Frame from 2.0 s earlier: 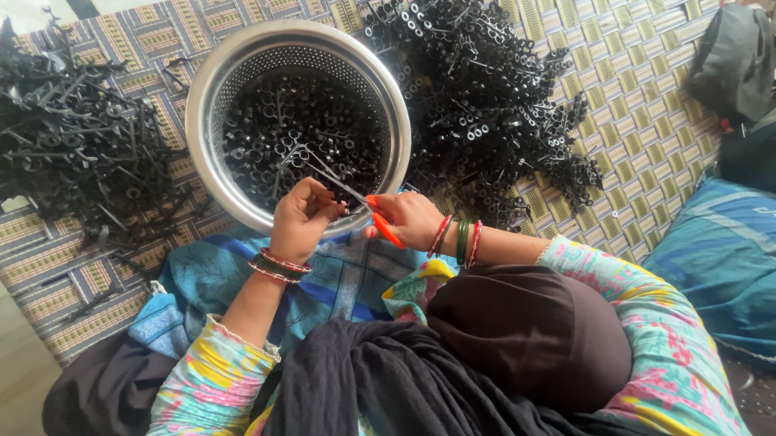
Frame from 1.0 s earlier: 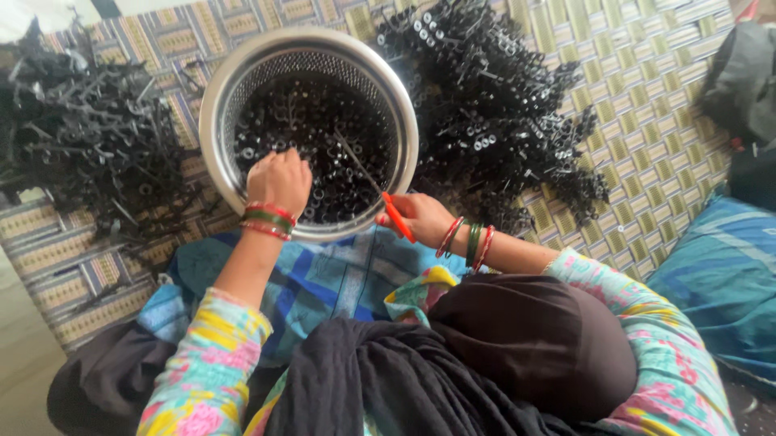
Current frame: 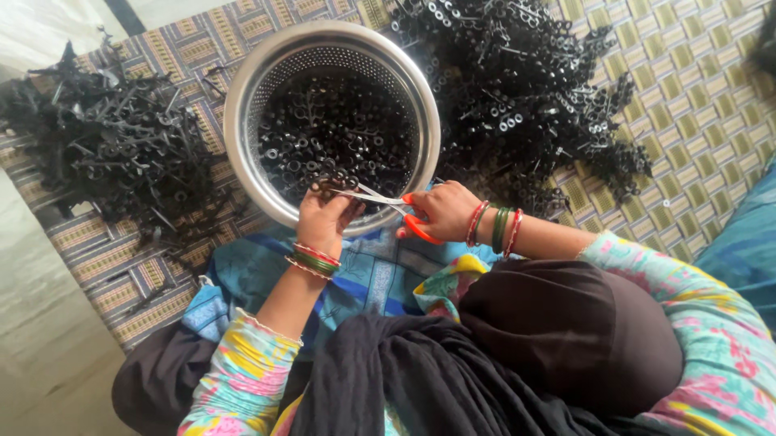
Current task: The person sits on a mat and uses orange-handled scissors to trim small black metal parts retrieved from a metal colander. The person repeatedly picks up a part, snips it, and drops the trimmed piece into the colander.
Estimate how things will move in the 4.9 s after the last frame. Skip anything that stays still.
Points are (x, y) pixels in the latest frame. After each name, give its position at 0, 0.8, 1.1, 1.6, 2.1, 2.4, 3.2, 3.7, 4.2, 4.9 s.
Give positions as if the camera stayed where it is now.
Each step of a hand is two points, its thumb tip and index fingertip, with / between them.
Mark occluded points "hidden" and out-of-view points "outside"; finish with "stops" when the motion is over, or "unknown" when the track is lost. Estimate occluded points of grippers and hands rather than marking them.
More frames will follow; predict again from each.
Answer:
small black sprig of rings: (333, 185) (348, 208) (355, 209) (340, 192) (342, 195) (345, 199) (365, 209) hidden hidden hidden
small black sprig of rings: hidden hidden hidden hidden hidden hidden hidden hidden (319, 196) (322, 168)
left hand: (353, 185)/(345, 176) (367, 209)/(357, 188) (376, 213)/(369, 193) (343, 195)/(343, 181) (348, 188)/(339, 184) (360, 196)/(352, 190) (377, 207)/(371, 190) (297, 151)/(284, 135) (324, 200)/(313, 197) (332, 183)/(308, 154)
right hand: (401, 231)/(419, 212) (398, 228)/(399, 214) (393, 231)/(399, 210) (393, 221)/(410, 227) (396, 241)/(420, 231) (396, 242)/(415, 230) (393, 230)/(412, 234) (397, 225)/(408, 231) (402, 205)/(417, 225) (400, 230)/(417, 212)

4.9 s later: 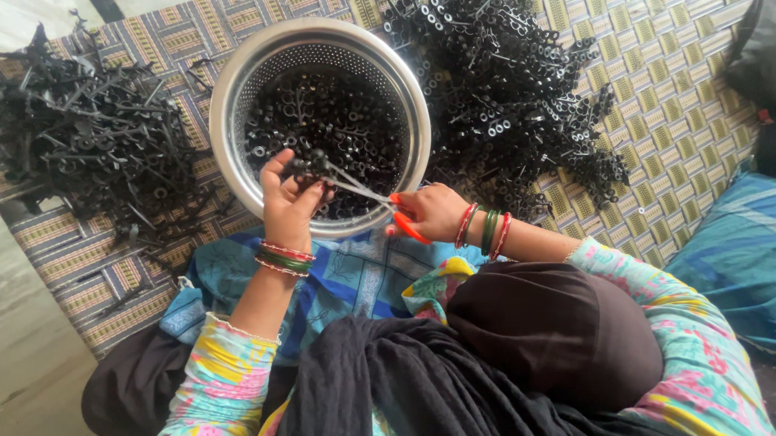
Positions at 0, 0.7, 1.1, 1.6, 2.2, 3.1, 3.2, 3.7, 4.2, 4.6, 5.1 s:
small black sprig of rings: (310, 167) (335, 197) (338, 201) (344, 208) (331, 183) (342, 200) (348, 202) (357, 211) hidden hidden hidden
left hand: (320, 182)/(296, 153) (353, 196)/(339, 184) (358, 203)/(348, 186) (366, 208)/(362, 189) (342, 185)/(336, 177) (351, 192)/(343, 184) (355, 195)/(348, 184) (368, 208)/(357, 190) (216, 140)/(240, 135) (336, 204)/(325, 161) (318, 172)/(317, 159)
right hand: (388, 232)/(405, 214) (393, 226)/(393, 210) (391, 225)/(393, 208) (390, 224)/(391, 208) (387, 230)/(394, 215) (387, 241)/(405, 232) (387, 235)/(402, 235) (388, 230)/(399, 238) (387, 225)/(409, 239) (382, 224)/(403, 236) (379, 214)/(395, 227)

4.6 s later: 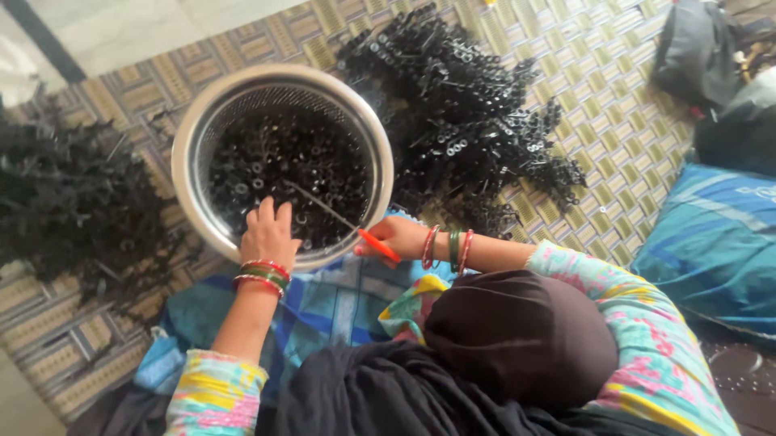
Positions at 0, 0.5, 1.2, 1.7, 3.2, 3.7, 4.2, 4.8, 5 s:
orange-handled scissors: (353, 226) (353, 218) (365, 209) (362, 223) (342, 230) (346, 210) (342, 224) stops
small black sprig of rings: hidden (280, 208) (289, 203) (288, 212) (314, 231) (301, 218) (297, 214) (313, 222) (306, 217)
left hand: (308, 236)/(293, 196) (286, 207)/(283, 195) (300, 208)/(274, 177) (298, 208)/(289, 202) (335, 232)/(319, 206) (306, 221)/(306, 200) (310, 202)/(307, 197) (328, 212)/(326, 198) (324, 214)/(319, 198)
right hand: (355, 251)/(378, 261) (351, 242)/(369, 253) (365, 235)/(377, 244) (366, 253)/(370, 219) (345, 258)/(367, 248) (347, 237)/(366, 237) (349, 251)/(372, 241) stops

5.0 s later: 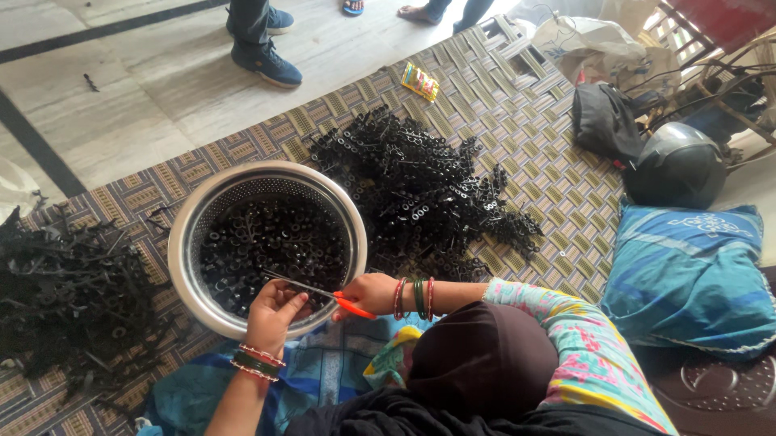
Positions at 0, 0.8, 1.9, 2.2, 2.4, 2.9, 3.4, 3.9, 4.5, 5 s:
orange-handled scissors: (327, 294) (331, 290) (343, 279) (336, 275) (341, 266) (322, 245) (314, 272) (321, 295) stops
small black sprig of rings: hidden hidden hidden (276, 286) (274, 299) (256, 293) (245, 291) (259, 291) (273, 301) (279, 302)
left hand: (308, 284)/(303, 270) (286, 274)/(285, 280) (275, 246)/(271, 247) (287, 273)/(297, 262) (285, 291)/(285, 278) (275, 273)/(267, 265) (268, 269)/(259, 259) (278, 274)/(269, 268) (298, 288)/(288, 274) (305, 290)/(293, 276)
right hand: (333, 320)/(353, 313) (336, 301)/(343, 311) (341, 302)/(339, 304) (337, 306)/(329, 301) (341, 310)/(312, 295) (320, 276)/(323, 272) (305, 302)/(336, 293) (323, 322)/(347, 309) (320, 316)/(340, 305) (316, 323)/(343, 310)

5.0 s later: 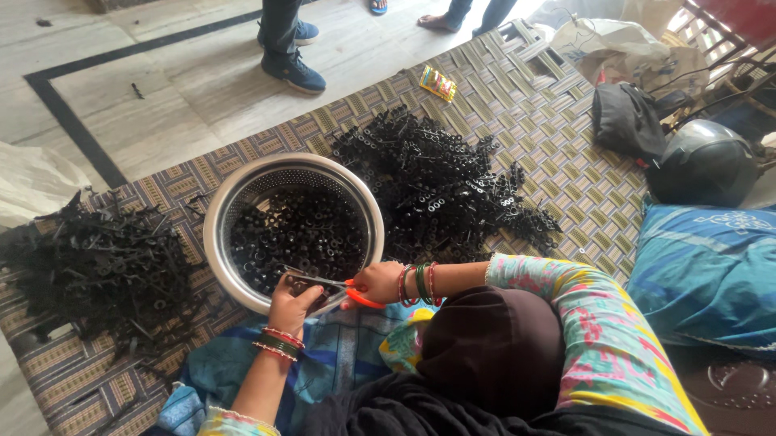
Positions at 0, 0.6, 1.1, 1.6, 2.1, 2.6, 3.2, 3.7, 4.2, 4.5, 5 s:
orange-handled scissors: (338, 285) (337, 281) (339, 277) (337, 280) (337, 284) (338, 281) (341, 283) (354, 268) (372, 248) (374, 252) (355, 264)
small black sprig of rings: (303, 285) (309, 286) (287, 285) (291, 269) (299, 279) (313, 283) (319, 284) hidden hidden hidden hidden
small black sprig of rings: hidden hidden hidden hidden hidden hidden hidden hidden hidden (314, 248) (285, 235)
left hand: (327, 275)/(317, 261) (334, 279)/(320, 258) (305, 261)/(302, 253) (295, 255)/(290, 249) (308, 259)/(303, 259) (316, 265)/(314, 258) (331, 274)/(319, 261) (151, 273)/(194, 246) (338, 239)/(339, 202) (323, 238)/(327, 226) (283, 202)/(293, 207)
right hand: (337, 307)/(363, 299) (337, 307)/(362, 301) (333, 300)/(360, 299) (336, 303)/(361, 298) (337, 309)/(362, 301) (333, 301)/(357, 305) (340, 306)/(368, 304) (348, 285)/(361, 298) (360, 259)/(374, 277) (364, 264)/(374, 282) (355, 286)/(356, 293)

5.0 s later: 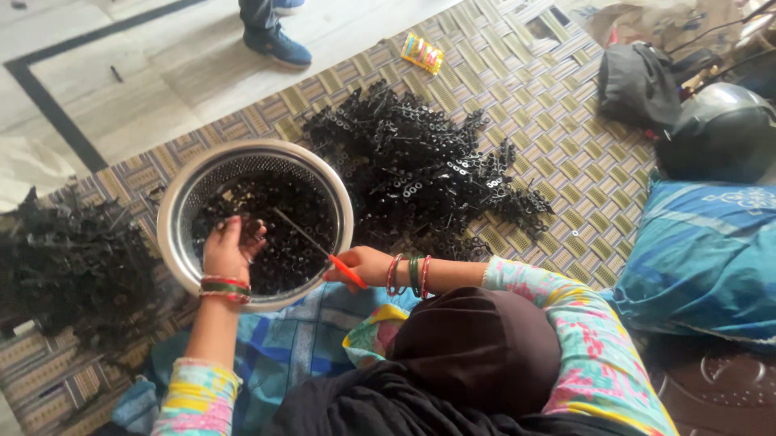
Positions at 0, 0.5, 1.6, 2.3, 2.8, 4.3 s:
orange-handled scissors: (325, 253) (314, 262) (312, 267) (328, 258) (336, 272) (334, 274)
small black sprig of rings: (242, 226) (253, 236) (272, 266) (278, 269) (286, 267) hidden
left hand: (238, 192)/(251, 196) (271, 227)/(264, 216) (297, 256)/(289, 243) (283, 265)/(279, 252) (293, 254)/(285, 254) (236, 271)/(236, 265)
right hand: (323, 276)/(328, 283) (314, 286)/(330, 277) (313, 286)/(336, 281) (328, 280)/(346, 286) (343, 299)/(356, 284) (340, 295)/(352, 302)

